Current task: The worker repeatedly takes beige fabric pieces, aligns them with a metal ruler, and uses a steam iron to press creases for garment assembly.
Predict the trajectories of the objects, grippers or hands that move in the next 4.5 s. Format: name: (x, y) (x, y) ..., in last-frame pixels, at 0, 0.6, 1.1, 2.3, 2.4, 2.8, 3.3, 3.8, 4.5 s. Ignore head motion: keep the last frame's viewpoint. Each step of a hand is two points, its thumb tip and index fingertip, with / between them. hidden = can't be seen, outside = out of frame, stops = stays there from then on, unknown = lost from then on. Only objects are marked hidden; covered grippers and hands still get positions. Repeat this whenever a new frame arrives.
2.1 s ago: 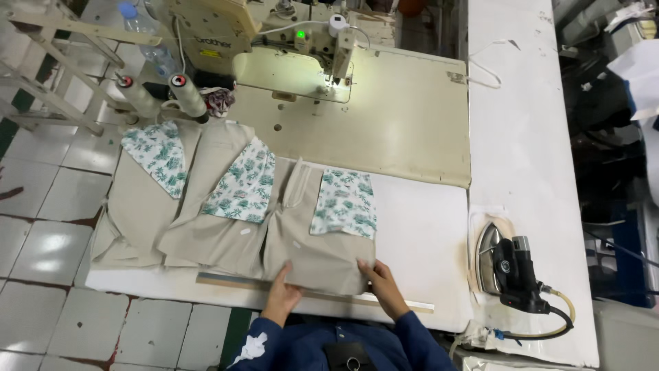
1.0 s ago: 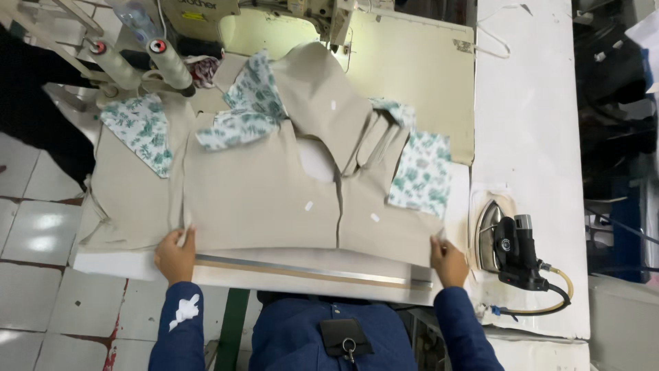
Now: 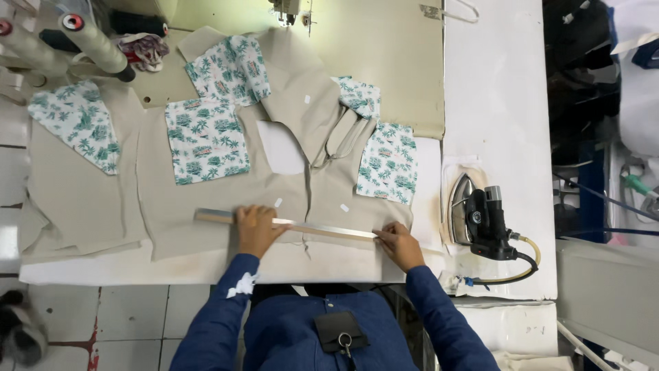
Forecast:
black and silver steam iron: (480, 216) (480, 216) (480, 216) (399, 261) (389, 260) (352, 257) (345, 259) (318, 253) (295, 250)
left hand: (290, 234)/(274, 228) (377, 249)/(380, 247) (382, 248)/(384, 251) (346, 245)/(340, 242) (337, 242)/(330, 241) (301, 252)/(306, 243) (309, 237)/(306, 242) (271, 244)/(266, 240) (238, 242)/(237, 240)
right hand: (380, 247)/(376, 238) (393, 254)/(399, 248) (437, 233)/(441, 223) (391, 272)/(405, 277) (378, 273)/(393, 275) (339, 270)/(358, 274) (330, 269)/(347, 273) (302, 267)/(318, 262) (277, 265)/(300, 264)

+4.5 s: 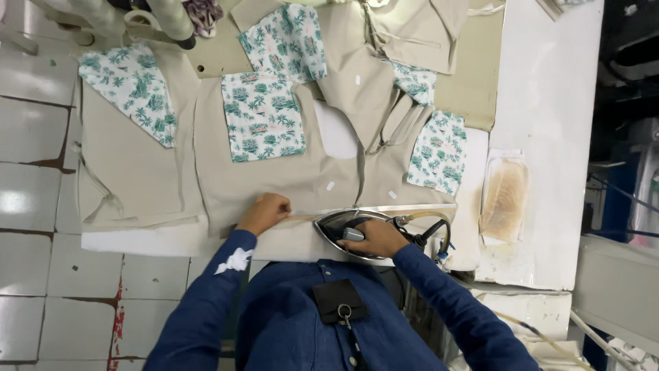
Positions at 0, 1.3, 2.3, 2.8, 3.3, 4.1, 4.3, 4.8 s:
beige shorts with floral pockets: (338, 158) (338, 158) (338, 158) (338, 158) (338, 158) (337, 140) (330, 159) (327, 154)
long metal ruler: (345, 215) (283, 216) (284, 214) (284, 214) (310, 213) (291, 245) stops
black and silver steam iron: (354, 234) (294, 235) (265, 231) (267, 230) (487, 245) (510, 221) stops
left hand: (291, 221)/(289, 219) (240, 232)/(231, 231) (147, 309)/(145, 305) (208, 213)/(208, 204) (314, 221)/(311, 220) (282, 187)/(285, 180) (214, 161)/(225, 155) (169, 197)/(190, 180)
right hand: (342, 249)/(359, 247) (261, 254)/(286, 246) (227, 257)/(251, 244) (229, 247)/(259, 243) (504, 218)/(496, 244) (292, 116)/(322, 95) (251, 144)/(259, 150) (281, 79)/(288, 82)

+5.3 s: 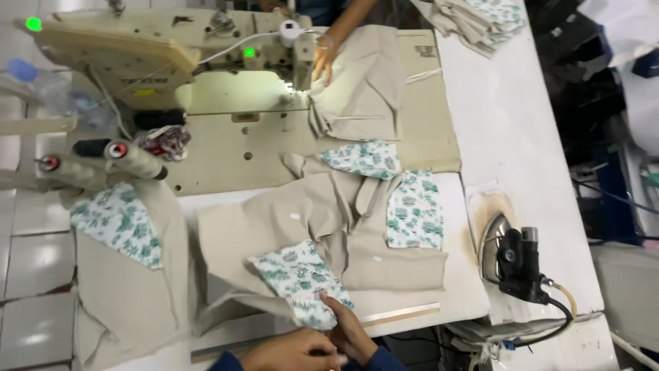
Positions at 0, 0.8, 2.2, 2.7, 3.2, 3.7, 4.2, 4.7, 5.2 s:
beige shorts with floral pockets: (319, 242) (391, 216) (328, 229) (332, 250) stops
long metal ruler: (376, 316) (376, 316) (376, 316) (376, 316) (301, 358) (356, 317) (373, 301) (372, 299) (378, 299)
left hand: (349, 363)/outside (302, 225)/(276, 195) (224, 277)/(209, 284) (212, 324)/(204, 323) (302, 352)/(294, 337) (329, 310)/(314, 304) (417, 320)/(415, 309) (440, 304)/(443, 306) (442, 302)/(444, 304)
right hand: (322, 297)/(320, 300) (567, 318)/(558, 304) (435, 249)/(444, 230) (456, 288)/(461, 275) (353, 340)/(353, 322) (403, 300)/(402, 294) (451, 305)/(449, 296) (456, 304)/(450, 295) (527, 236)/(517, 252)

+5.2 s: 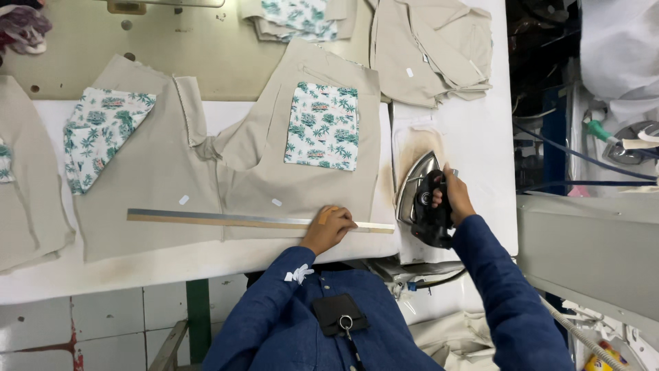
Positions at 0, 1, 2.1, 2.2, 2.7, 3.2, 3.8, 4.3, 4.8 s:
long metal ruler: (262, 222) (248, 225) (223, 234) (225, 233) (226, 227) (209, 230) (212, 229) (231, 224) (164, 233)
black and silver steam iron: (426, 201) (329, 251) (231, 255) (231, 253) (202, 260) (151, 262) (128, 259) (157, 257) (168, 259)
left hand: (351, 234)/(353, 236) (279, 239)/(270, 236) (202, 244)/(194, 234) (193, 252)/(186, 242) (177, 247)/(170, 248) (139, 253)/(131, 253) (96, 253)/(93, 254) (156, 242)/(153, 240) (68, 253)/(68, 248)
right hand: (446, 169)/(436, 187) (314, 269)/(325, 260) (207, 272)/(232, 261) (210, 272)/(234, 260) (182, 278)/(209, 268) (126, 277)/(160, 266) (105, 281)/(142, 266) (138, 280)/(175, 264) (153, 278)/(188, 264)

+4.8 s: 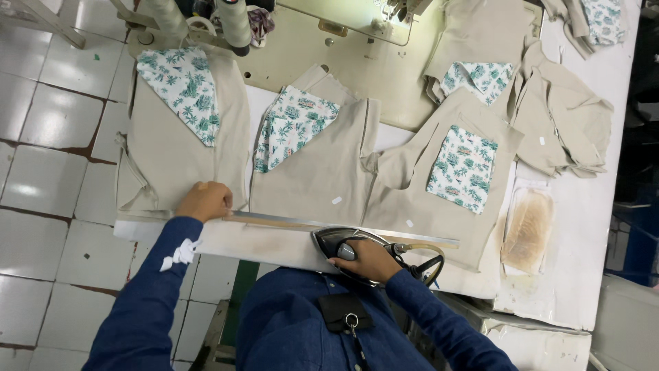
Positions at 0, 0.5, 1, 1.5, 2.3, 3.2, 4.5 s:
long metal ruler: (338, 228) (346, 230) (342, 229) (342, 229) (374, 232) (341, 252) (341, 252)
black and silver steam iron: (352, 253) (311, 243) (276, 232) (267, 230) (533, 254) (539, 255) (539, 255)
left hand: (230, 219)/(229, 214) (263, 231)/(254, 231) (217, 204)/(219, 192) (194, 249)/(193, 243) (372, 238)/(371, 239) (391, 246)/(401, 221) (395, 244)/(401, 229)
right hand: (329, 265)/(347, 259) (287, 269)/(303, 254) (246, 246)/(266, 240) (233, 243)/(251, 234) (554, 224)/(545, 247) (402, 229)/(404, 229) (416, 233)/(418, 234)

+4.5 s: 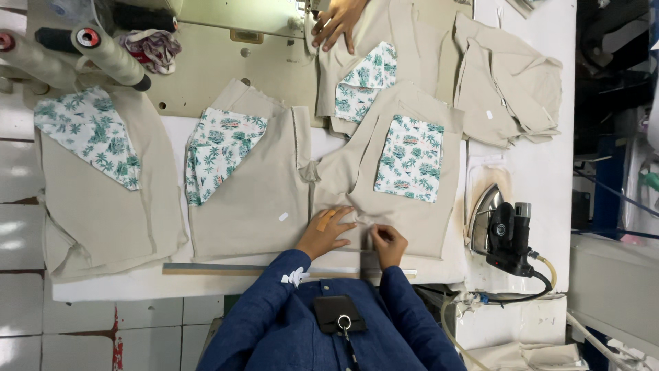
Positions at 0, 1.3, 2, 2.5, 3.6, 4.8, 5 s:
beige shorts with floral pockets: (324, 185) (324, 185) (326, 180) (326, 178) (276, 209) (280, 206) (281, 206)
black and silver steam iron: (500, 232) (500, 232) (500, 232) (500, 232) (500, 232) (438, 242) (393, 206)
left hand: (352, 247)/(356, 231) (279, 239)/(269, 220) (255, 129)/(261, 125) (260, 98)/(259, 96) (283, 281)/(312, 275) unknown
right hand: (374, 231)/(376, 232) (282, 228)/(287, 223) (295, 201)/(287, 190) (415, 132)/(416, 123) (334, 290)/(338, 290) (437, 229)/(442, 236) (386, 196)/(401, 207)

